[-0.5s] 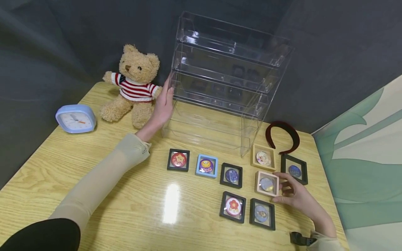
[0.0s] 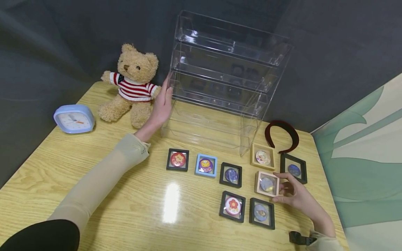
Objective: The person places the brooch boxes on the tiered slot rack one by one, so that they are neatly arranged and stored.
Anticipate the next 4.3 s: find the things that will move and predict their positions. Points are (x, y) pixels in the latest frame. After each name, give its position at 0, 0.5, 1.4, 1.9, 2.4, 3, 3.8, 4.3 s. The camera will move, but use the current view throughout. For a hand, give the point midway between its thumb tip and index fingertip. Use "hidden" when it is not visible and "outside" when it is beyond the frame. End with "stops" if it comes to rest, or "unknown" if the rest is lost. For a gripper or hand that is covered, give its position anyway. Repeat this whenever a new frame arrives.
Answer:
pale pink brooch box with blue-yellow badge: (267, 184) (268, 185) (272, 173) (265, 143) (252, 109) (230, 71) (208, 55) (200, 60)
right hand: (277, 186) (279, 187) (286, 170) (283, 140) (268, 105) (246, 67) (221, 48) (211, 53)

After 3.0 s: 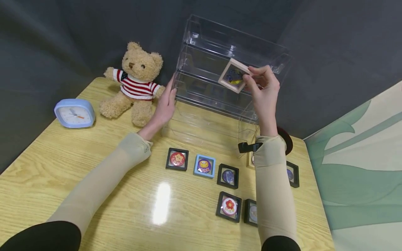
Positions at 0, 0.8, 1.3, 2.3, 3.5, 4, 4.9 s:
pale pink brooch box with blue-yellow badge: (236, 76) (215, 59) (205, 63) (196, 62) stops
right hand: (251, 73) (228, 54) (217, 58) (208, 58) (224, 59) (250, 78) (258, 146)

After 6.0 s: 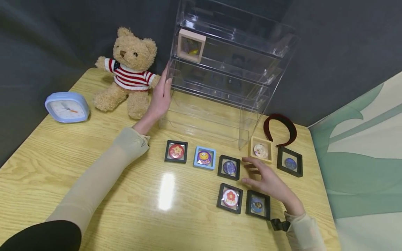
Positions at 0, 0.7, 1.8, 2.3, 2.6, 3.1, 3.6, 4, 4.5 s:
black brooch box with dark blue badge: (229, 168) (229, 167) (235, 168) (236, 169) (237, 171) (243, 159) (251, 133) (252, 104) (241, 73)
right hand: (246, 169) (241, 169) (247, 169) (248, 171) (249, 171) (256, 159) (266, 133) (269, 102) (257, 70)

